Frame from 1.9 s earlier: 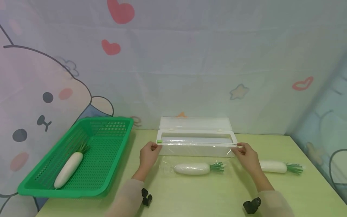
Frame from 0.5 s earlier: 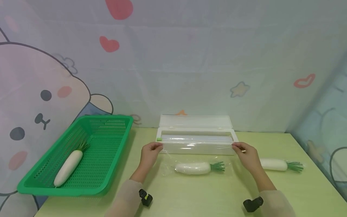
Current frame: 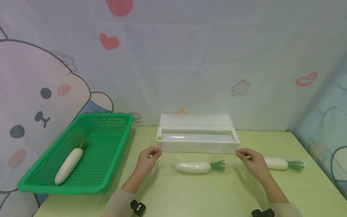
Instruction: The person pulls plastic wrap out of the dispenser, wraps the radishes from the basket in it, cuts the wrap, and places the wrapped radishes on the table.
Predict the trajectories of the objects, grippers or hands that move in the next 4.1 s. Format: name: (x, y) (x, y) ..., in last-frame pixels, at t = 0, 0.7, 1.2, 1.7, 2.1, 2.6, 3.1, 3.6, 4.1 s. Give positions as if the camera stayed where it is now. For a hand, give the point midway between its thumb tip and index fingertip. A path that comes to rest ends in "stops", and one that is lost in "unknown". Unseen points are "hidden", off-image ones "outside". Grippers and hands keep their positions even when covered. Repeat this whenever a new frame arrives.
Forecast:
left hand: (162, 150) (161, 166) (162, 171) (164, 168) (168, 164) (171, 165) (169, 163) (169, 162) (169, 165)
right hand: (231, 150) (232, 166) (230, 170) (230, 168) (226, 160) (219, 161) (219, 163) (222, 168) (227, 164)

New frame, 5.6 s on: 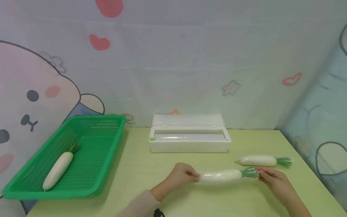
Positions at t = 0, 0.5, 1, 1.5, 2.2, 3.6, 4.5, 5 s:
white radish with green leaves: (226, 176) (259, 175) (272, 173) (270, 174) (277, 176) stops
clear plastic wrap sheet: (227, 176) (261, 175) (273, 173) (272, 174) (277, 176) stops
left hand: (197, 174) (227, 170) (239, 168) (238, 172) (214, 155) (159, 137) (159, 135) (160, 130)
right hand: (250, 166) (282, 169) (293, 167) (289, 167) (291, 156) (216, 136) (216, 134) (217, 131)

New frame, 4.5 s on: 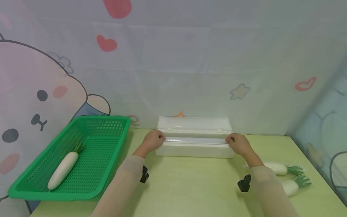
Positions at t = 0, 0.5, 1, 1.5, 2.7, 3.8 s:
clear plastic wrap sheet: (195, 140) (196, 139) (195, 138) (195, 138) (196, 132) (198, 124)
left hand: (164, 138) (165, 132) (167, 132) (168, 133) (166, 121) (166, 108)
right hand: (222, 138) (223, 135) (221, 135) (220, 134) (225, 122) (229, 109)

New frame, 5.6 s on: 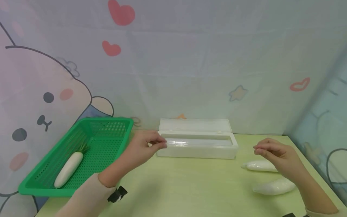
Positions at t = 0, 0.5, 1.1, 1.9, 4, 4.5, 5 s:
white radish with green leaves: (70, 168) (70, 168) (70, 168) (70, 168) hidden hidden (82, 163)
clear plastic wrap sheet: (206, 145) (201, 168) (200, 175) (198, 177) stops
left hand: (166, 143) (162, 186) (160, 200) (161, 200) unknown
right hand: (249, 149) (247, 184) (238, 197) (232, 199) stops

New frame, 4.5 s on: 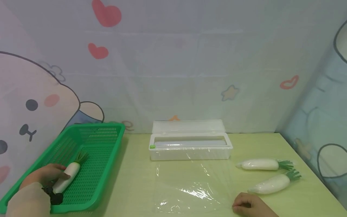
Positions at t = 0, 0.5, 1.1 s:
white radish with green leaves: hidden (72, 173) (95, 130)

